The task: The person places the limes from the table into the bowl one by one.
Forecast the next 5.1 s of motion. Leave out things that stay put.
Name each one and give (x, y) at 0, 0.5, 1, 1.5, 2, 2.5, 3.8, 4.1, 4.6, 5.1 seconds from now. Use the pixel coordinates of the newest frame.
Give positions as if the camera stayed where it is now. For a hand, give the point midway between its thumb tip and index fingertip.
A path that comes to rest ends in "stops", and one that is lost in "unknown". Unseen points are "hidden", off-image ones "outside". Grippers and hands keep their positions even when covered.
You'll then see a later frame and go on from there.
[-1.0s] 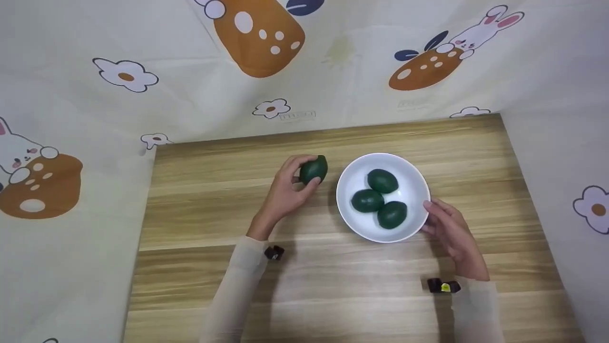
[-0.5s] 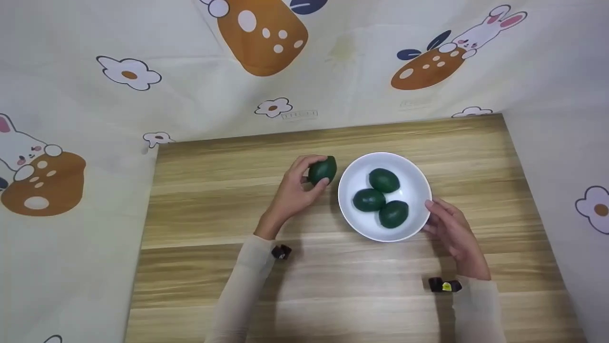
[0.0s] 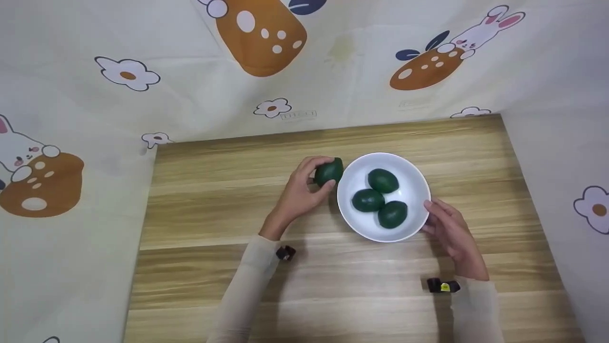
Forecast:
dark green lime: (328, 172) (336, 176) (340, 176) (345, 178) (351, 179) (356, 183) (357, 182) (360, 182) stops
left hand: (331, 174) (340, 179) (343, 179) (349, 181) (355, 183) (360, 189) (363, 190) (360, 186) (355, 185) (351, 189)

